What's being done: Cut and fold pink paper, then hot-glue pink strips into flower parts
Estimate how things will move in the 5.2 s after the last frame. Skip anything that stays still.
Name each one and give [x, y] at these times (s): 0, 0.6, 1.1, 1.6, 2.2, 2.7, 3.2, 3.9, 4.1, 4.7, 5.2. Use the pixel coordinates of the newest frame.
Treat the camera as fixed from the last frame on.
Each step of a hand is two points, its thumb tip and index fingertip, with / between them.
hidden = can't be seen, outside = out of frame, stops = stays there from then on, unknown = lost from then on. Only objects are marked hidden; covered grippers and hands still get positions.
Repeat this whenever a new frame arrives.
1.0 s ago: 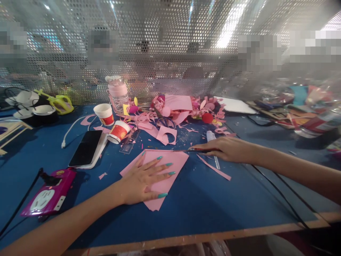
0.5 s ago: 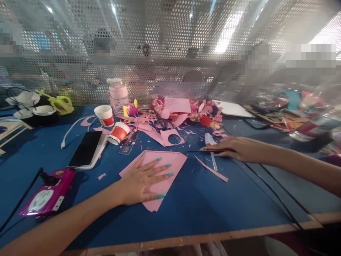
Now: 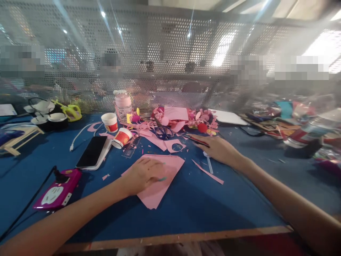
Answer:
large pink paper sheet: [157, 177] [154, 177] [170, 156] [164, 169] [164, 169] [164, 170] [169, 181] [169, 183] [169, 183] [171, 180] [171, 171]
thin pink paper strip: hidden hidden hidden hidden hidden hidden [148, 165] [148, 167] [148, 167] [148, 163] [148, 151]
left hand: [160, 178]/[167, 166] [163, 157]/[158, 156] [157, 134]/[153, 140] [153, 146]/[148, 152] [152, 147]/[149, 152] [151, 146]/[148, 153] [156, 150]/[152, 156] [156, 151]/[152, 157] [156, 151]/[152, 156] [154, 150]/[152, 154] [150, 144]/[150, 148]

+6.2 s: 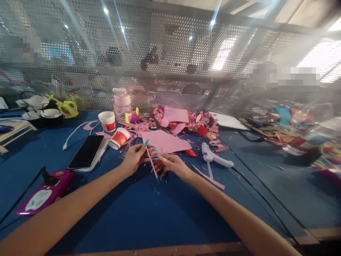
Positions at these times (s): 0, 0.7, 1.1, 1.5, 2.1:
thin pink paper strip: [151, 159] [148, 150] [146, 148] [147, 149] [149, 150]
left hand: [149, 145]/[150, 146] [152, 150]/[151, 146] [153, 150]/[152, 146] [151, 149]/[150, 146] [149, 147]/[148, 144]
right hand: [160, 158]/[155, 163] [156, 164]/[156, 169] [159, 157]/[158, 166] [168, 149]/[165, 156] [173, 148]/[172, 148]

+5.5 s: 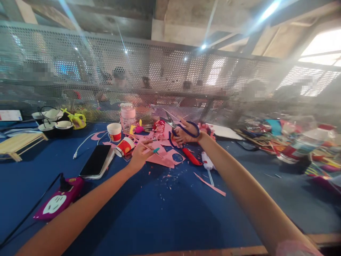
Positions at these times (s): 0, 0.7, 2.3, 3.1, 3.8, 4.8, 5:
thin pink paper strip: [151, 149] [148, 133] [171, 131] [167, 132] [152, 126] [159, 152] [159, 152]
large dark-handled scissors: [178, 128] [182, 136] [180, 138] [178, 139] [187, 129] [181, 158] [180, 158]
left hand: [156, 151]/[155, 150] [153, 137]/[153, 138] [174, 136]/[172, 136] [169, 132]/[170, 132] [148, 126]/[147, 127] [153, 150]/[152, 151] [154, 151]/[153, 151]
right hand: [176, 125]/[171, 135] [185, 128]/[179, 140] [180, 130]/[176, 144] [180, 130]/[178, 145] [186, 125]/[186, 136] [180, 162]/[186, 156] [180, 163]/[186, 156]

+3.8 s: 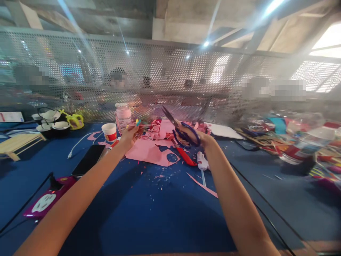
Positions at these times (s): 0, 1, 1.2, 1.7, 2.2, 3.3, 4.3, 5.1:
thin pink paper strip: [144, 126] [150, 152] stops
large dark-handled scissors: [179, 128] [174, 157] stops
left hand: [140, 126]/[139, 127] [145, 150]/[144, 151] [145, 150]/[145, 151] [145, 151]/[145, 152] [146, 151]/[145, 152] [146, 151]/[146, 152] [146, 151]/[147, 151] [145, 148]/[146, 150]
right hand: [176, 124]/[178, 135] [172, 162]/[180, 156] [172, 163]/[179, 156] [172, 163]/[178, 157] [172, 163]/[179, 159] [172, 162]/[180, 159] [170, 160]/[178, 157] [172, 160]/[177, 155]

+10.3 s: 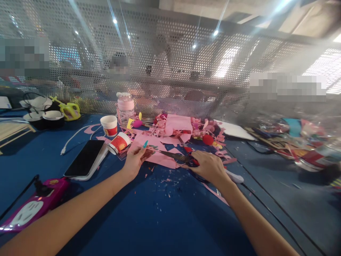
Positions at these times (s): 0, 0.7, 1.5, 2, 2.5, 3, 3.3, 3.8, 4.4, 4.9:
thin pink paper strip: [152, 149] [152, 149] [154, 161] [157, 165] [155, 157] [155, 159] [156, 157] stops
large dark-handled scissors: [182, 158] [182, 158] [189, 151] [190, 152] [191, 153] [187, 155] [181, 158] stops
left hand: [148, 147]/[149, 149] [148, 147]/[150, 148] [150, 148]/[151, 149] [159, 157]/[158, 154] stops
right hand: [185, 162]/[191, 158] [184, 163]/[192, 160] [188, 154]/[198, 158] [187, 156]/[195, 158] [187, 155]/[193, 159] [184, 158]/[188, 162] [181, 164]/[185, 162] stops

